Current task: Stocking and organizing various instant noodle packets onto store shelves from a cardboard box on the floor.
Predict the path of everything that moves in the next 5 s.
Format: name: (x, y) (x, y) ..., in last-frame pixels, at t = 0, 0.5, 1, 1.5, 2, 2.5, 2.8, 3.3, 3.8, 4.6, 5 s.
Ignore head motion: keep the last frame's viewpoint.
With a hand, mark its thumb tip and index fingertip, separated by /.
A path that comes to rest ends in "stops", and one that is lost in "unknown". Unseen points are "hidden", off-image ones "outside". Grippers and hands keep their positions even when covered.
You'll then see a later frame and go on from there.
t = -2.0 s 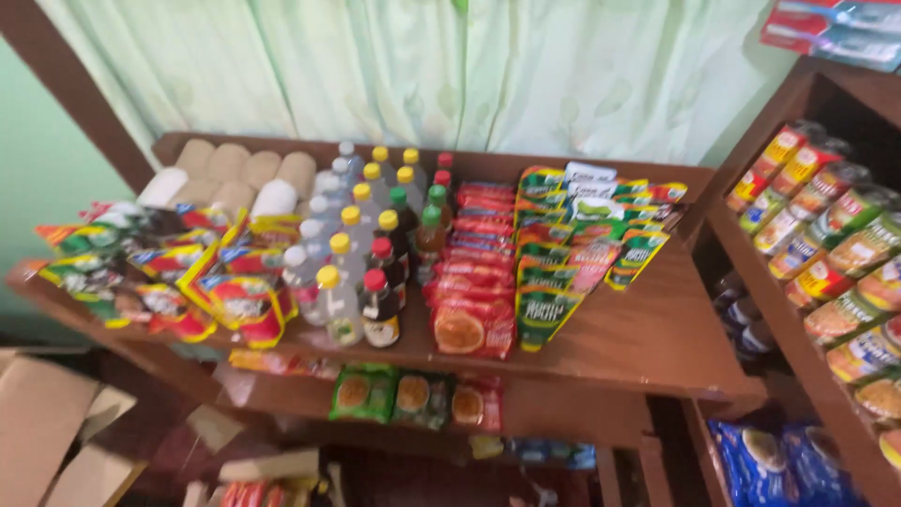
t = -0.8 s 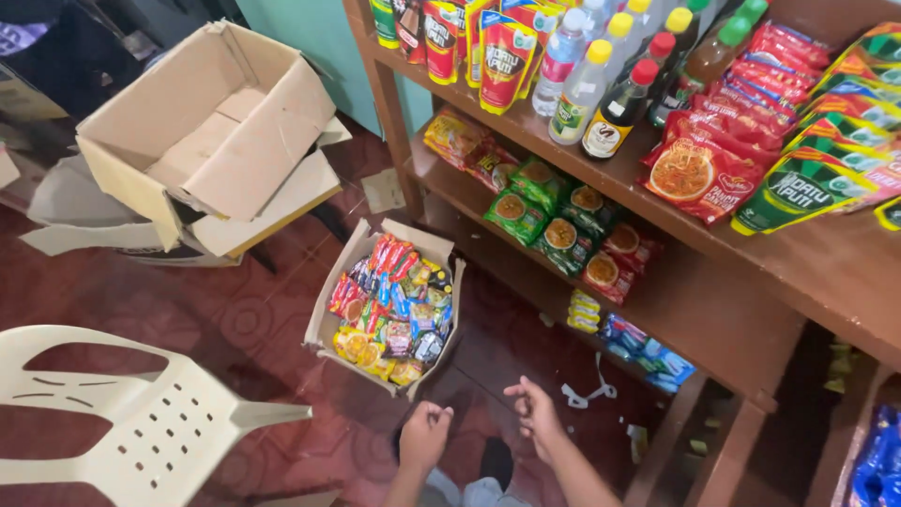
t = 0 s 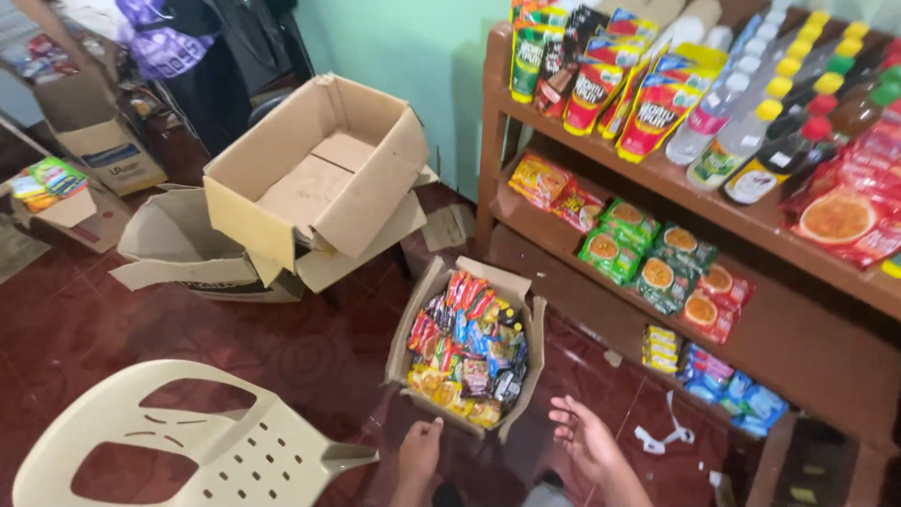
red Pancit Canton noodle packet: (427, 335) (427, 335) (427, 335) (427, 335) (449, 325) (455, 317) (461, 305) (476, 287) (478, 292) (454, 288) (423, 297)
left hand: (437, 418)/(434, 434) (438, 391)/(438, 406) (440, 372)/(433, 368) (445, 353)/(432, 346) (446, 341)/(447, 339) (436, 325)/(442, 325) (440, 295)/(450, 297) (455, 273)/(463, 281) (452, 271)/(459, 281) (420, 271)/(430, 282) (406, 276)/(414, 286)
right hand: (573, 399)/(556, 401) (530, 361)/(523, 366) (517, 341)/(514, 347) (466, 337)/(465, 340) (453, 333)/(452, 338) (473, 302)/(463, 302) (478, 281)/(464, 286) (503, 270)/(493, 274) (511, 274)/(501, 284) (512, 276)/(501, 281) (492, 282)/(472, 298)

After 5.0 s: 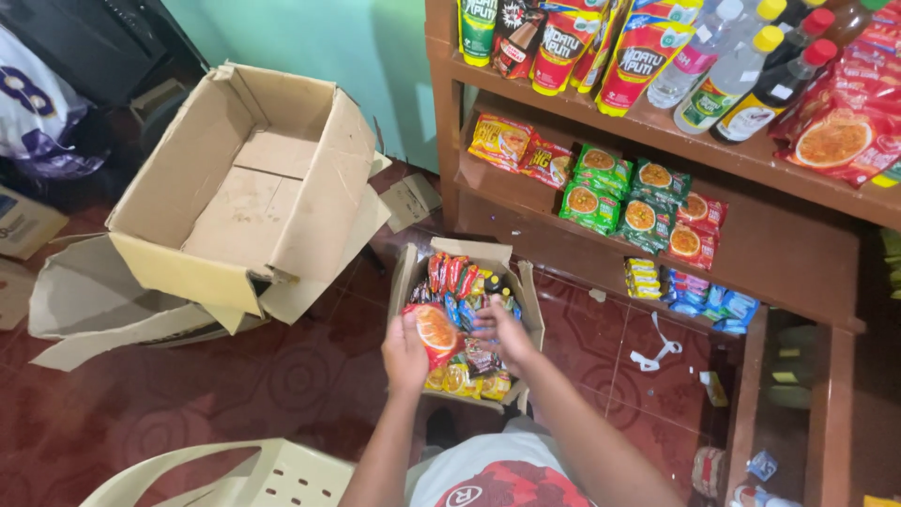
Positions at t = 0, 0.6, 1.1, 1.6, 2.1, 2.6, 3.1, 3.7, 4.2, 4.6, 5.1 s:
red Pancit Canton noodle packet: (434, 335) (484, 347) (600, 358) (780, 430) outside (888, 457) (864, 419) outside outside outside (860, 297)
left hand: (408, 313)/(417, 319) (444, 332)/(444, 342) (532, 324)/(536, 335) (669, 367)/(658, 378) (750, 413)/(759, 426) (742, 384)/(757, 397) (720, 369)/(716, 367) (789, 387)/(783, 372) (828, 408)/(811, 387) (844, 410)/(814, 374) (782, 329)/(761, 294)
right hand: (501, 293)/(481, 313) (518, 321)/(507, 333) (620, 332)/(616, 347) (761, 387)/(741, 404) (876, 465)/(833, 446) (822, 449)/(821, 420) (812, 426)/(814, 399) (864, 407)/(856, 380) (873, 422)/(861, 391) (874, 410)/(863, 372) (802, 332)/(809, 304)

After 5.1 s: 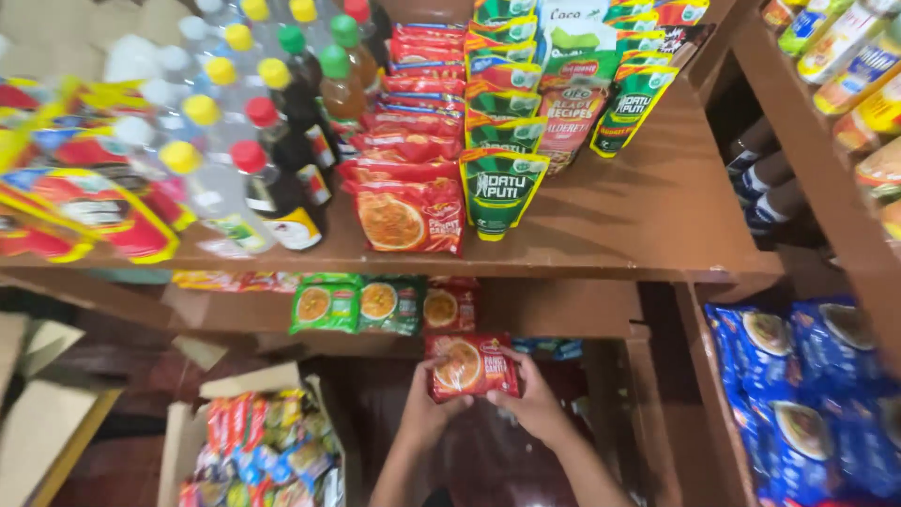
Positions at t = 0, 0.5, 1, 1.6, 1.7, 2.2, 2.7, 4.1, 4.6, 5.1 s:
red Pancit Canton noodle packet: (470, 368) (484, 270) (473, 238) (465, 241) (465, 242) (467, 240) (465, 241) (461, 221) stops
left hand: (472, 398)/(448, 357) (480, 323)/(467, 298) (448, 290)/(455, 279) (444, 303)/(448, 286) (446, 305)/(449, 286) (448, 303)/(452, 286) (454, 305)/(457, 288) (482, 367)/(476, 363) (464, 352)/(461, 352) (365, 497)/(382, 501)
right hand: (491, 395)/(502, 350) (494, 315)/(509, 285) (482, 285)/(494, 260) (479, 289)/(486, 269) (479, 291)/(485, 270) (487, 278)/(497, 259) (479, 291)/(489, 267) (489, 285)/(502, 264) (501, 279)/(528, 261) (487, 395)/(512, 368)

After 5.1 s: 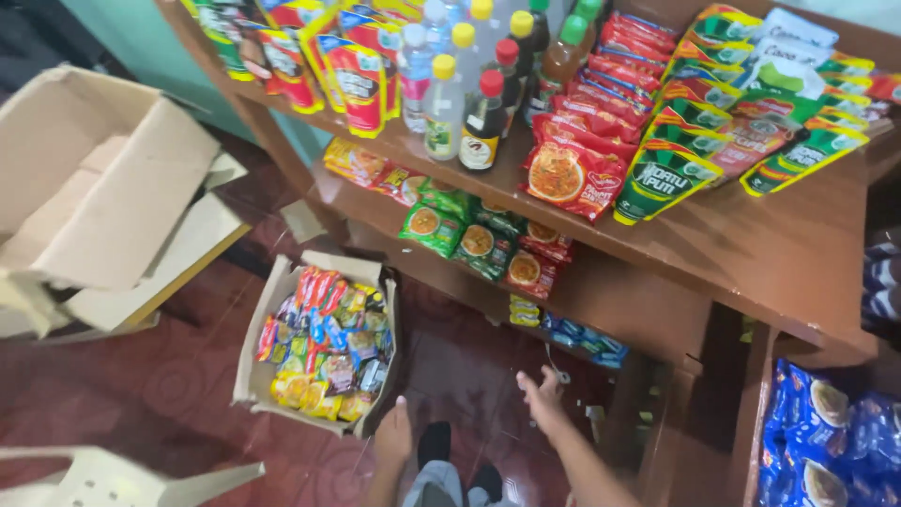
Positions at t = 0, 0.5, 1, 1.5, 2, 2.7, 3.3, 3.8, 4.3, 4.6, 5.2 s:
green Xtra Big noodle packet: (334, 296) (334, 296) (334, 296) (334, 296) (334, 296) (334, 296) (334, 296) (342, 291) (282, 311) (249, 306) (222, 271)
left hand: (400, 396)/(406, 407) (380, 447)/(376, 467) (242, 433)/(251, 446) (214, 379)/(219, 393) (202, 323)/(207, 338) (227, 295)/(226, 304) (290, 296)/(294, 300) (314, 298)/(315, 300) (251, 273)/(250, 277) (212, 248)/(220, 258) (157, 236)/(175, 252)
right hand: (520, 371)/(547, 364) (424, 424)/(430, 427) (353, 425)/(358, 430) (316, 378)/(318, 383) (331, 306)/(331, 312) (323, 308)/(322, 314) (339, 306)/(342, 309) (333, 283)/(339, 262) (287, 286)/(300, 285) (238, 268)/(254, 267) (207, 254)/(206, 264)

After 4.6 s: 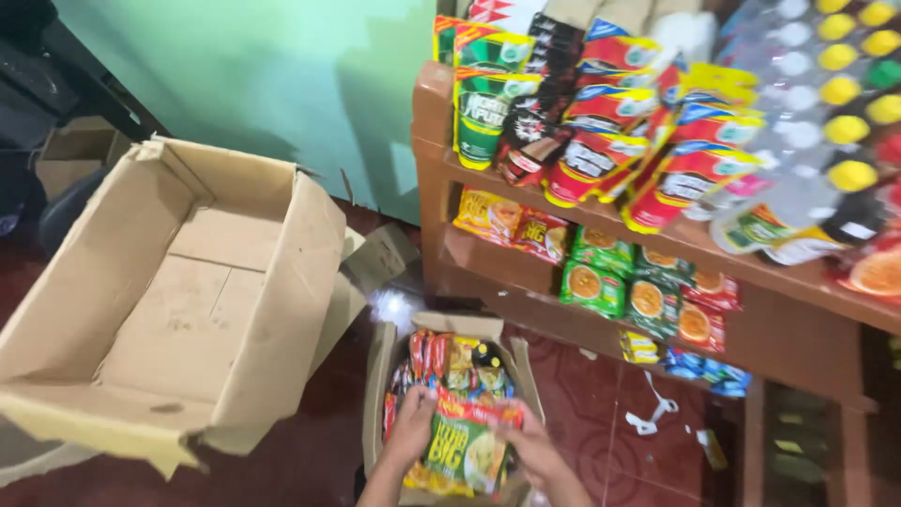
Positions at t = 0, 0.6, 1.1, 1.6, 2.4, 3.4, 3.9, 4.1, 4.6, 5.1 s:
green Xtra Big noodle packet: (469, 442) (473, 438) (481, 428) (479, 425) (507, 422) (501, 458) (496, 461) (511, 451) (490, 456) (498, 443)
left hand: (433, 391)/(436, 397) (436, 421)/(444, 429) (436, 413)/(432, 420) (431, 404)/(426, 409) (452, 399)/(464, 395) (458, 411)/(459, 416) (445, 403)/(455, 405) (476, 430)/(479, 432) (486, 468)/(483, 448) (487, 466)/(487, 448)
right hand: (490, 420)/(492, 407) (520, 442)/(497, 443) (539, 432)/(510, 436) (540, 433)/(528, 447) (569, 421)/(543, 418) (564, 425)/(534, 420) (562, 433)/(532, 428) (571, 432)/(542, 436) (526, 466)/(516, 464) (529, 468)/(530, 450)

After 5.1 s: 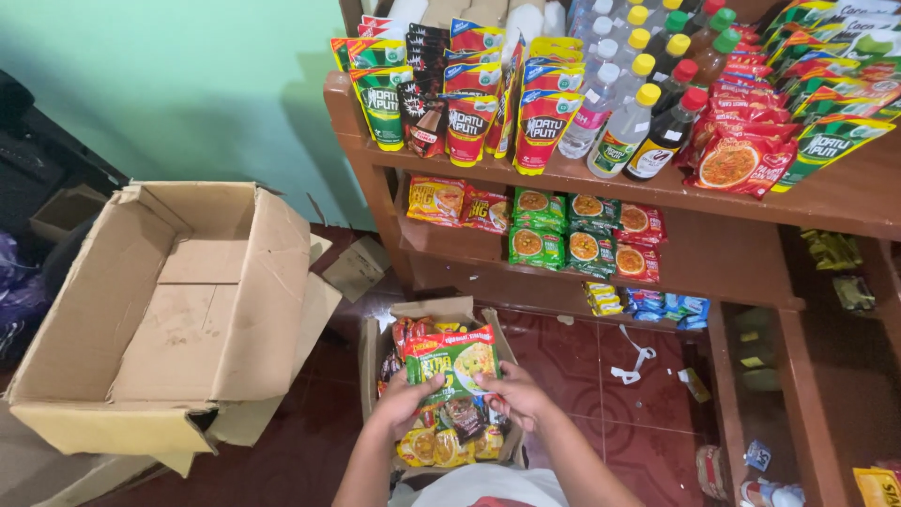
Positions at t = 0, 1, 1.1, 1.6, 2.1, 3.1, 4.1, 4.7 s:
green Xtra Big noodle packet: (452, 365) (559, 360) (562, 354) (501, 344) (489, 349) (533, 382) (483, 340) (524, 349)
left hand: (441, 378)/(442, 368) (557, 370)/(548, 358) (561, 367)/(550, 354) (494, 356)/(485, 343) (475, 360)/(475, 347) (520, 393)/(519, 377) (470, 330)/(477, 329) (510, 341)/(516, 337)
right hand: (477, 376)/(482, 370) (584, 372)/(580, 364) (588, 368)/(583, 359) (526, 357)/(526, 347) (507, 379)/(510, 367) (546, 412)/(550, 399) (484, 362)/(489, 357) (526, 362)/(528, 357)

